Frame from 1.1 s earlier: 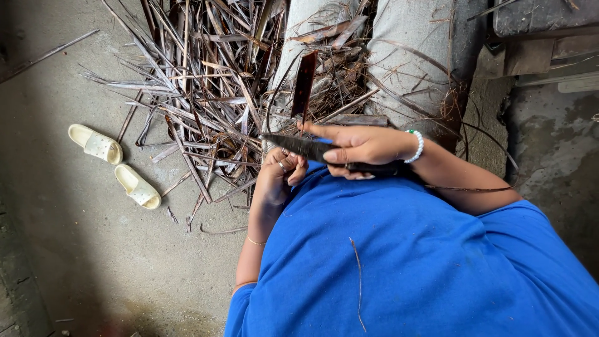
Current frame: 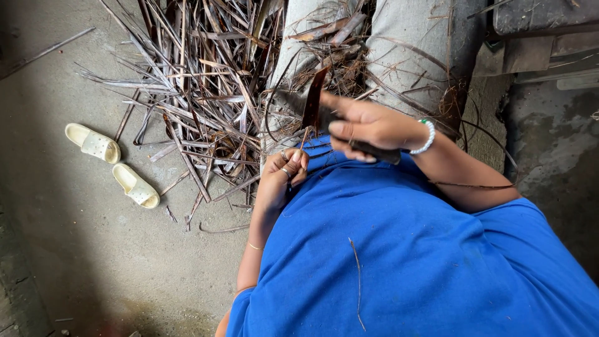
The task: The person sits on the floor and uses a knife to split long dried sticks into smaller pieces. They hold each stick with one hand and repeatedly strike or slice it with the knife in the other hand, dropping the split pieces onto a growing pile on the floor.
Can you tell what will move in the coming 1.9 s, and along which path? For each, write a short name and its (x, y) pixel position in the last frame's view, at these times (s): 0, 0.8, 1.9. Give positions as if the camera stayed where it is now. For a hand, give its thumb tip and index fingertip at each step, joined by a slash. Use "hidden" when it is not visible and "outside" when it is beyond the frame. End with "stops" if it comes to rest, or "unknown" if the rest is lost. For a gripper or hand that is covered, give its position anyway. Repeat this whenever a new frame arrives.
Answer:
dark-bladed knife: (335, 124) (341, 105) (328, 150)
thin dried palm leaf stick: (307, 129) (312, 125) (313, 112)
right hand: (333, 133)/(307, 107) (338, 112)/(319, 76) (327, 154)/(300, 133)

